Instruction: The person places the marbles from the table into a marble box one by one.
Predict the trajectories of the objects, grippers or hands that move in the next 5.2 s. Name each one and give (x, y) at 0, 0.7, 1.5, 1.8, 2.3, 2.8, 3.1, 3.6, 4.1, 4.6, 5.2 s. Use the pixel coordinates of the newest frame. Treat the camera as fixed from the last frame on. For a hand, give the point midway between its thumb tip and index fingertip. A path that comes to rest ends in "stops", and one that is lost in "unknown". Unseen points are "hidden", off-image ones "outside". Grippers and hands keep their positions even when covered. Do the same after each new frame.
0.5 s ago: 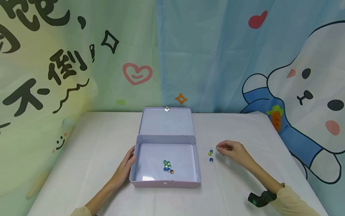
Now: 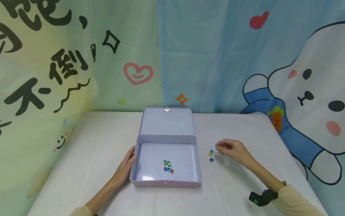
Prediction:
green glass marble: (217, 146) (212, 143) (203, 142) (201, 142) (198, 141) (188, 141) (180, 141) (161, 141) (154, 149) (152, 153) (152, 156)
right hand: (219, 146) (215, 143) (207, 142) (205, 142) (201, 141) (192, 141) (184, 141) (166, 142) (159, 148) (158, 152) (158, 155)

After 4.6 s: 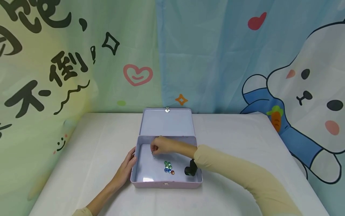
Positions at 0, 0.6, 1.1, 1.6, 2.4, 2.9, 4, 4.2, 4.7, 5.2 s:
green glass marble: (153, 154) (152, 156) (153, 157) (166, 159) stops
right hand: (158, 153) (158, 156) (158, 155) (164, 150) (210, 143) (217, 158) (215, 160) stops

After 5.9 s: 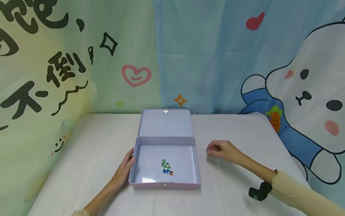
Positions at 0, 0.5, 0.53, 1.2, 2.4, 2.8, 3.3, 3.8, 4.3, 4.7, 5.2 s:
blue glass marble: (208, 151) (202, 148) (201, 148) (185, 145) (150, 154) (152, 157) (154, 158) (157, 156) (163, 156) stops
right hand: (211, 151) (205, 149) (205, 149) (189, 146) (155, 154) (157, 158) (159, 157) (161, 152) (183, 142) (211, 144) (215, 150)

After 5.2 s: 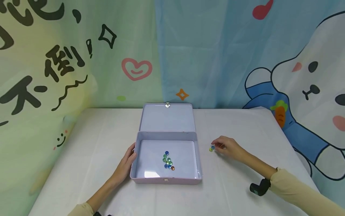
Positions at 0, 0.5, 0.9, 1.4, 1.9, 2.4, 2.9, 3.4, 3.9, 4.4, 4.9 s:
blue glass marble: (213, 147) (213, 148) (214, 148) (216, 148) (216, 145) (215, 144) (215, 146) (214, 148) (212, 144) (197, 143) (173, 139)
right hand: (217, 146) (216, 148) (217, 148) (218, 148) (220, 146) (218, 145) (218, 146) (218, 148) (215, 144) (201, 142) (179, 139)

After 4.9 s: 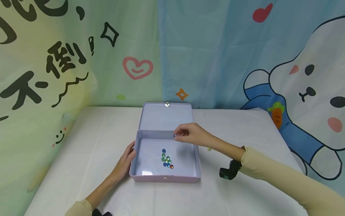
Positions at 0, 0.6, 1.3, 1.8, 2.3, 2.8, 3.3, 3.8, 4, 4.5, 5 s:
blue glass marble: (175, 136) (154, 140) (147, 154) (147, 155) (147, 154) (163, 156) stops
right hand: (179, 137) (161, 141) (155, 152) (153, 155) (154, 155) (159, 148) (190, 132) (213, 138) (213, 141) (211, 148) (213, 149)

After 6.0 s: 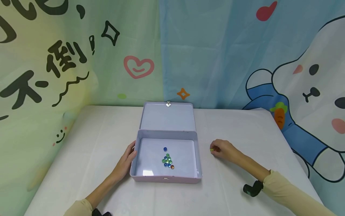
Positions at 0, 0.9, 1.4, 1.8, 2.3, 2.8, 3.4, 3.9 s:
yellow-green glass marble: (212, 150) (211, 150) (210, 143) (202, 132) (180, 132) (158, 143) (150, 152) (150, 154)
right hand: (214, 150) (214, 151) (213, 144) (205, 133) (184, 134) (163, 143) (156, 152) (155, 154)

